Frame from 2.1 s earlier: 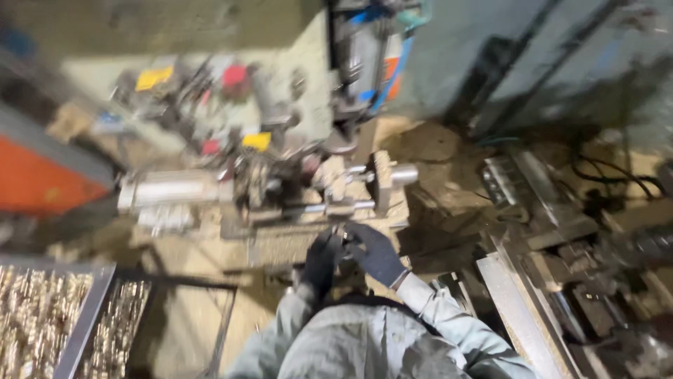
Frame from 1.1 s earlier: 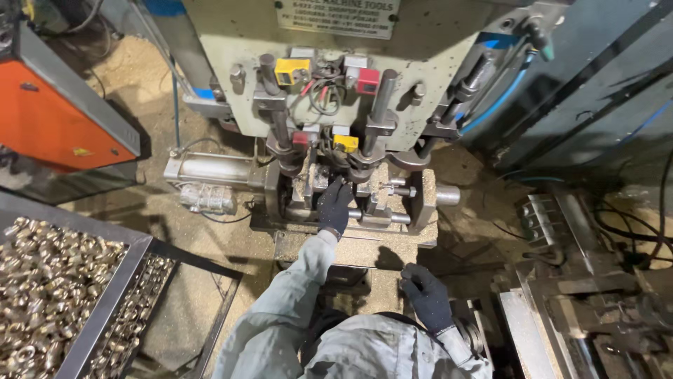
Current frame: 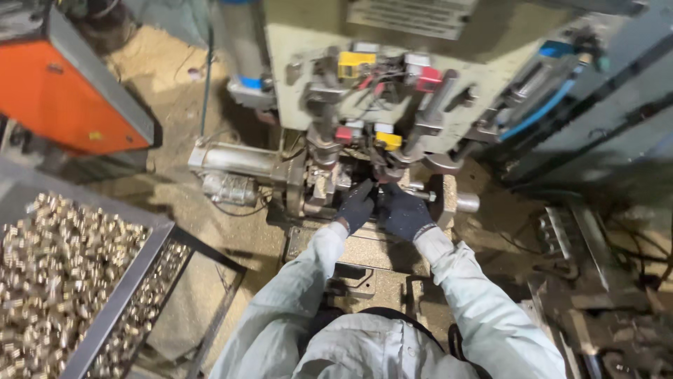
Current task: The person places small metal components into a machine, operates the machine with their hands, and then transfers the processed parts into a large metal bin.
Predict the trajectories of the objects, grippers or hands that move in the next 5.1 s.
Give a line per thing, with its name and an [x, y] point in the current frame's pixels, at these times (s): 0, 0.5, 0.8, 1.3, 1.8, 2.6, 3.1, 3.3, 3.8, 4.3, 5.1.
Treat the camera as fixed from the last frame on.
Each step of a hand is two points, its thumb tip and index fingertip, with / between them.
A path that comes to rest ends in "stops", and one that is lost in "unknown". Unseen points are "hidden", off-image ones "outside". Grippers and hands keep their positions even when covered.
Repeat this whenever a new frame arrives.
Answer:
left hand: [368, 199]/[370, 182] [341, 228]/[341, 213] [261, 218]/[243, 218] [248, 214]/[225, 204] [350, 295]/[347, 286] [519, 353]/[521, 347] [580, 368]/[579, 358] [555, 357]/[553, 348] [554, 355]/[551, 345] outside outside/[577, 371]
right hand: [381, 215]/[377, 201] [383, 204]/[384, 193] [378, 206]/[378, 192] [387, 221]/[381, 206] [428, 333]/[429, 320] outside outside outside outside outside outside

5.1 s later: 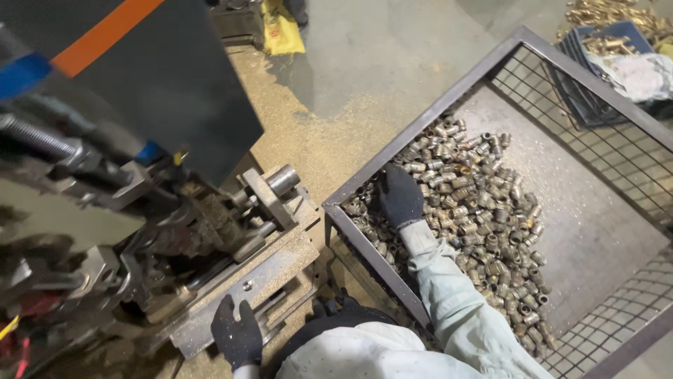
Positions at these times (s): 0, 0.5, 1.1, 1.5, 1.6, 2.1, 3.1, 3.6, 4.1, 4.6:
small brass fitting: [248, 285] [248, 285] [248, 285] [248, 285] [248, 285] [248, 285] [248, 285] [248, 285] [248, 285] [237, 267]
small brass fitting: hidden [335, 209] [230, 286] hidden hidden hidden hidden hidden hidden hidden
left hand: [243, 302]/[227, 297] [274, 276]/[264, 260] [232, 294]/[231, 279] [207, 239]/[206, 239] [217, 238]/[217, 237] [221, 252]/[216, 235] [113, 374]/outside [92, 363]/[59, 373] [217, 283]/[186, 283] [250, 258]/[241, 249]
right hand: [380, 184]/[384, 167] [340, 210]/[339, 196] [239, 294]/[231, 280] [240, 301]/[233, 283] [241, 300]/[235, 282] [211, 255]/[210, 235] [212, 248]/[215, 223] [196, 254]/[202, 222] [272, 246]/[288, 203] [268, 267]/[264, 237]

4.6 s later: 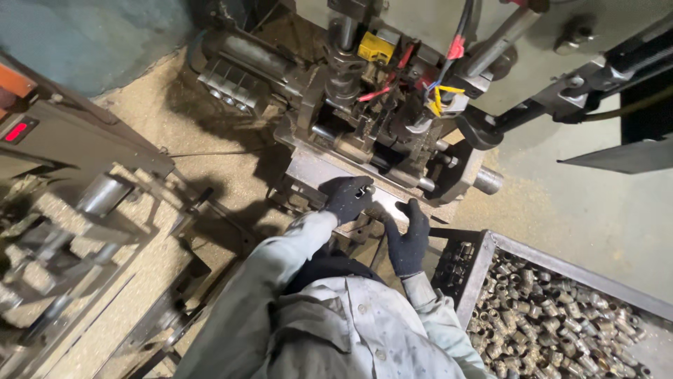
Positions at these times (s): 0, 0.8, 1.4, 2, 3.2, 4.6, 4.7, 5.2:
small brass fitting: [364, 192] [198, 287] outside hidden hidden hidden hidden hidden
left hand: [371, 195]/[371, 182] [248, 262]/[239, 247] outside/[65, 377] outside [34, 369]/[0, 356] outside outside outside
right hand: [387, 218]/[415, 198] [249, 240]/[247, 222] [130, 343]/[113, 322] [116, 358]/[98, 342] outside outside/[42, 365] outside/[47, 372] [185, 334]/[188, 326]

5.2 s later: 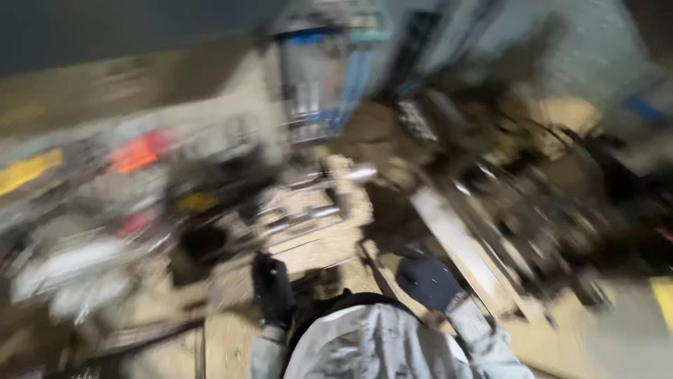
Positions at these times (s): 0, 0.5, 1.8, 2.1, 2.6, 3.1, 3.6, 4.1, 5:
small brass fitting: hidden hidden hidden hidden hidden [579, 353] [582, 322] hidden hidden
left hand: [280, 262]/[268, 252] [483, 265]/[486, 252] [480, 289]/[481, 287] [499, 299]/[507, 290] [494, 290]/[492, 281] [557, 346]/[578, 339] [566, 318]/[576, 308] [560, 279]/[575, 274] [547, 283]/[546, 279]
right hand: [403, 280]/[405, 275] [518, 348]/[521, 347] outside outside outside [591, 368]/[613, 360] [591, 338]/[614, 336] [584, 357]/[600, 355] [591, 276]/[610, 281]

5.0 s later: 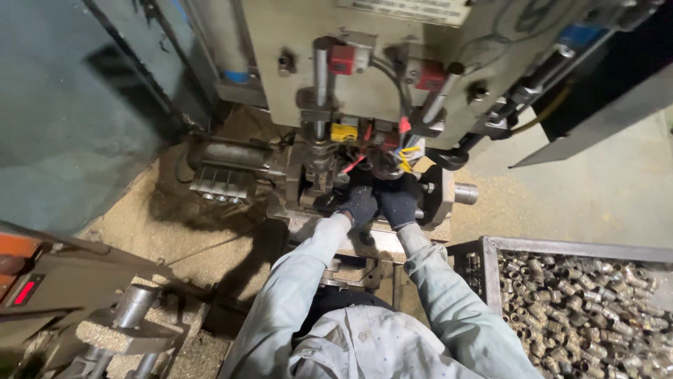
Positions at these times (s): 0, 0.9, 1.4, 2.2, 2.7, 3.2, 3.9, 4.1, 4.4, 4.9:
small brass fitting: [366, 239] [366, 239] [366, 239] [382, 224] [391, 215] [308, 290] outside hidden hidden hidden
left hand: [373, 203]/[371, 200] [272, 203]/[266, 197] [250, 206]/[226, 195] [386, 218]/[384, 209] [390, 215]/[388, 210] [308, 293]/[308, 285] outside outside outside outside
right hand: [374, 184]/[386, 173] [397, 188]/[401, 173] [380, 169]/[395, 153] [422, 230]/[445, 209] [416, 237]/[427, 217] [314, 291]/[308, 268] outside outside outside outside

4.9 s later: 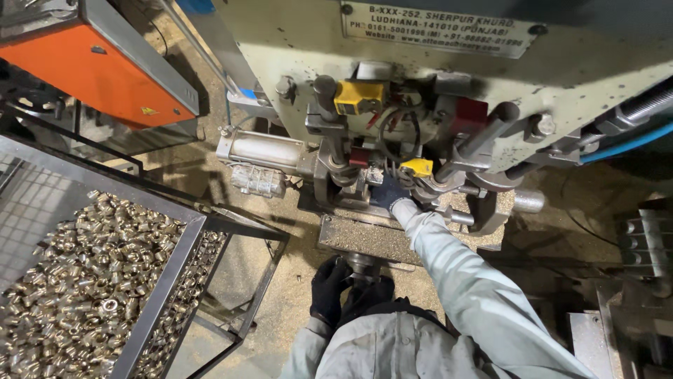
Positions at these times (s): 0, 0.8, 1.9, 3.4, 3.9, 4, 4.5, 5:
left hand: [341, 264]/[342, 256] [332, 270]/[333, 262] [335, 261]/[337, 253] [414, 179]/[409, 167] [413, 177]/[409, 178] [413, 181]/[411, 182] [413, 191]/[406, 154] [379, 222]/[381, 200]
right hand: [370, 189]/[370, 173] [382, 188]/[384, 183] [362, 191]/[359, 185] [414, 267]/[410, 236] [434, 266]/[432, 253] [433, 259]/[432, 245] [420, 205]/[420, 191] [418, 197]/[421, 187]

